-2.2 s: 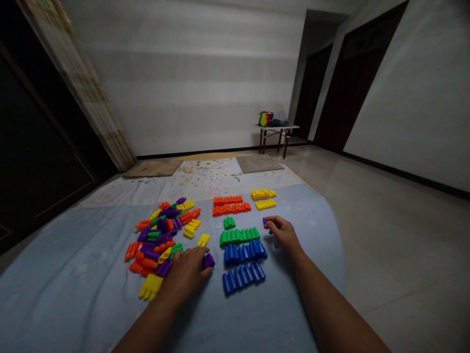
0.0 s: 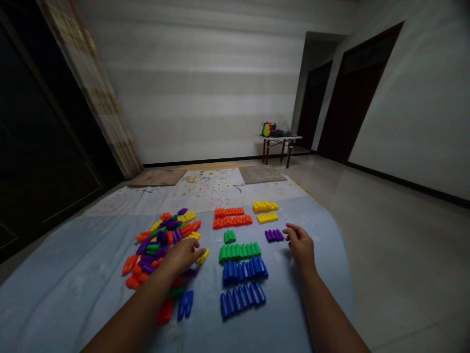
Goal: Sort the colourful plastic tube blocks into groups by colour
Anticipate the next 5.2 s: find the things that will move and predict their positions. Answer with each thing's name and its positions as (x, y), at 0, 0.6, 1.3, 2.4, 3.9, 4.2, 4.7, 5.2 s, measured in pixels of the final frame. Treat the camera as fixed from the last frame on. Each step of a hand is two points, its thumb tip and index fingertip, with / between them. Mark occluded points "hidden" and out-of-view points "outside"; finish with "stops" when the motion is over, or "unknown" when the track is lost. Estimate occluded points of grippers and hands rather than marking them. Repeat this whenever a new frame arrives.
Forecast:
yellow tube block: (203, 256) (204, 253) (210, 234) (263, 214) stops
yellow tube block: (187, 243) (187, 243) (187, 243) (187, 243) (202, 244) (203, 245) (198, 249) (215, 228)
left hand: (204, 250)/(199, 251) (208, 254)/(201, 254) (213, 238)/(211, 230) (264, 219)/(262, 213) (209, 242)/(202, 244) (205, 248)/(208, 238) (196, 257)/(202, 243) (216, 233)/(213, 228)
right hand: (287, 229)/(286, 226) (284, 228)/(282, 226) (284, 226)/(281, 225) (281, 229)/(277, 226) (276, 229)/(274, 226) (278, 228)/(275, 225) (281, 226)/(277, 223) (283, 225)/(279, 222)

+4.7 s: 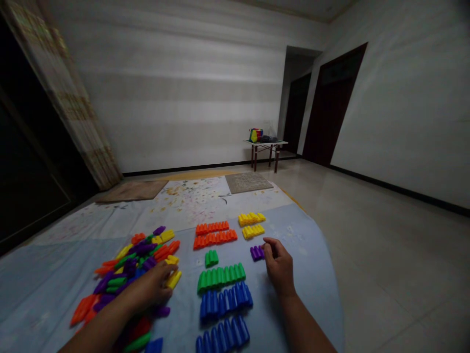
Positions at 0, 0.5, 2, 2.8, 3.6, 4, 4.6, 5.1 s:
yellow tube block: (174, 279) (194, 252) (246, 234) stops
yellow tube block: (172, 261) hidden hidden (186, 249) (268, 224) (267, 227) stops
left hand: (171, 290)/(180, 270) (196, 258)/(193, 251) unknown
right hand: (266, 245)/(263, 241) (269, 244)/(265, 239) (263, 248)/(261, 243) (262, 248)/(258, 243) (254, 256)/(247, 257) (254, 253)/(247, 252) (272, 243)/(273, 238) (272, 231)/(275, 233)

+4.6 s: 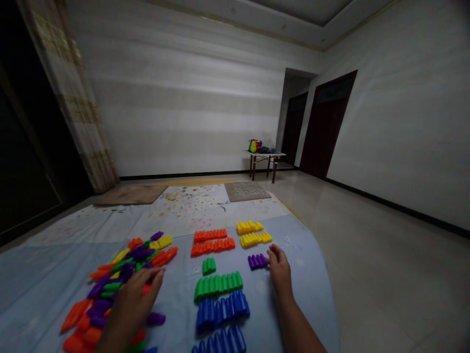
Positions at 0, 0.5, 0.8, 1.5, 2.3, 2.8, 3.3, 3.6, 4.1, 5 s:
orange tube block: (159, 259) (159, 259) (159, 259) (159, 259) (167, 281) (174, 280) (181, 262) (196, 233) (198, 244) (199, 247)
left hand: (163, 274)/(164, 274) (166, 302)/(167, 297) (167, 302)/(168, 297) (154, 299)/(158, 294) (158, 281)/(170, 271) (172, 286)/(173, 279) (180, 268)/(178, 262) (196, 238)/(192, 231) (198, 251)/(197, 244) (175, 256)/(180, 251)
right hand: (271, 252)/(271, 247) (270, 240)/(273, 243) (270, 240)/(271, 240) (274, 256)/(274, 251) (267, 258)/(265, 253) (267, 258)/(264, 253) stops

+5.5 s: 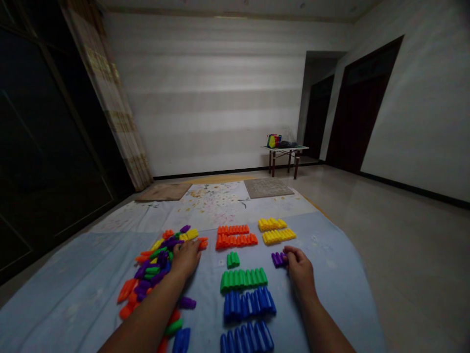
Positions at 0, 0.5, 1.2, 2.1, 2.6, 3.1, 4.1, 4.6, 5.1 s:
orange tube block: (203, 243) (207, 259) (201, 256) (233, 234) (226, 230) (228, 235) stops
purple tube block: hidden hidden hidden hidden hidden hidden (185, 250) (202, 252) (205, 251)
purple tube block: (187, 303) (187, 303) (187, 303) (187, 303) (187, 303) (187, 303) (187, 303) (195, 296) (200, 289)
left hand: (199, 252)/(201, 243) (199, 255)/(198, 263) (202, 262)/(204, 248) (234, 242)/(235, 231) (231, 231)/(228, 224) (228, 240)/(231, 228) (162, 267)/(159, 258) (186, 253)/(186, 246) (201, 253)/(203, 247)

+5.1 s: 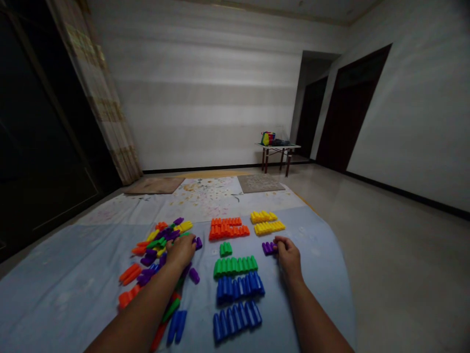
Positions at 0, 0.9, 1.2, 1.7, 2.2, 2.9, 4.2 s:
purple tube block: (198, 242) (200, 263) (197, 264) (213, 243) (276, 263) (275, 264) (277, 267)
left hand: (194, 244)/(196, 239) (166, 272)/(169, 263) (172, 274)/(176, 265) (172, 275)/(175, 267) (172, 278)/(174, 267) (153, 276)/(158, 266) (126, 282)/(132, 274)
right hand: (278, 241)/(275, 239) (257, 246)/(254, 242) (204, 258)/(206, 253) (211, 251)/(213, 234) (281, 273)/(269, 253) (277, 270)/(268, 258) (167, 318)/(161, 308)

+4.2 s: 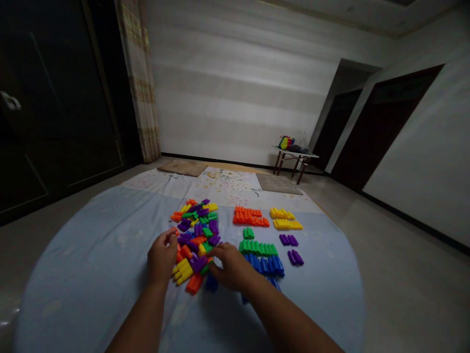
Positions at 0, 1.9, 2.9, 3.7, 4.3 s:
yellow tube block: (182, 272) (307, 240) (298, 222) stops
left hand: (174, 236)/(176, 232) (180, 234)/(187, 233) (180, 235)/(184, 234) (181, 235)/(187, 233) (186, 236)/(195, 229)
right hand: (210, 268)/(204, 260) (312, 245)/(304, 237) (294, 226)/(294, 221) (230, 251)/(223, 245) (209, 251)/(207, 242)

